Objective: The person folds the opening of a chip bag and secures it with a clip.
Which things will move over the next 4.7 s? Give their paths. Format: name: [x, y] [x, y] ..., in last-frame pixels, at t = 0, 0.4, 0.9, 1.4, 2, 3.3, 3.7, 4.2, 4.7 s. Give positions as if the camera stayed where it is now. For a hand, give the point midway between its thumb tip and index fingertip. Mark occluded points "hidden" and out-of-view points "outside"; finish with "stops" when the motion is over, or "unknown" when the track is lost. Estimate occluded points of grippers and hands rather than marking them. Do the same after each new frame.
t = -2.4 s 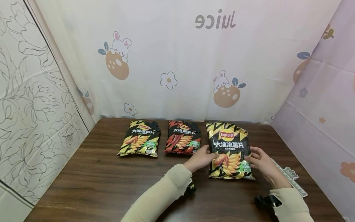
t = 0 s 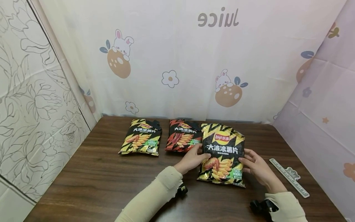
large yellow and black chip bag: [222, 155] [218, 155] [212, 156] [205, 155] [197, 154] [188, 154] [187, 154] stops
left hand: [213, 150] [209, 149] [202, 149] [194, 148] [188, 147] [182, 147] [180, 146] [178, 147] unknown
right hand: [245, 154] [242, 153] [235, 153] [227, 152] [220, 152] [212, 151] [215, 143] [213, 138] [213, 136]

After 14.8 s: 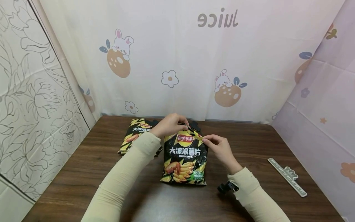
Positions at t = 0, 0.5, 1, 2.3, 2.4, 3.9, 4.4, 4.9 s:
right hand: [208, 140] [213, 139] [235, 138] [283, 156] [285, 157] [293, 172] stops

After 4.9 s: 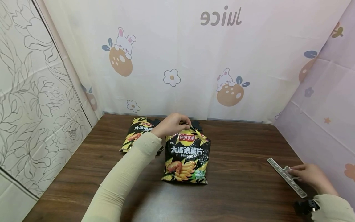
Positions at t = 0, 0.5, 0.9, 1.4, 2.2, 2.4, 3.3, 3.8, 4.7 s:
long white bag clip: [287, 177] [283, 174] [276, 165] [261, 152] [237, 135] [230, 133] [213, 134] [210, 134] [208, 135]
right hand: [296, 171] [292, 167] [283, 159] [270, 146] [247, 129] [240, 127] [221, 127] [218, 127] [216, 129]

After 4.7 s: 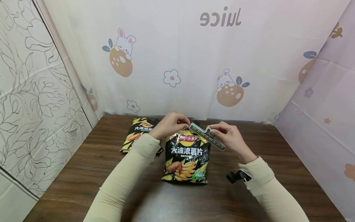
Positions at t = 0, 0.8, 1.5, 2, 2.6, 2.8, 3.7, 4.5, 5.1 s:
long white bag clip: [207, 136] [203, 137] stops
left hand: [195, 127] [195, 125] [196, 124] [195, 124] [178, 118] [175, 119] [180, 145] stops
right hand: [215, 129] [209, 130] [207, 130] [207, 129] [207, 128] [207, 128] [208, 129] [214, 128] [225, 137]

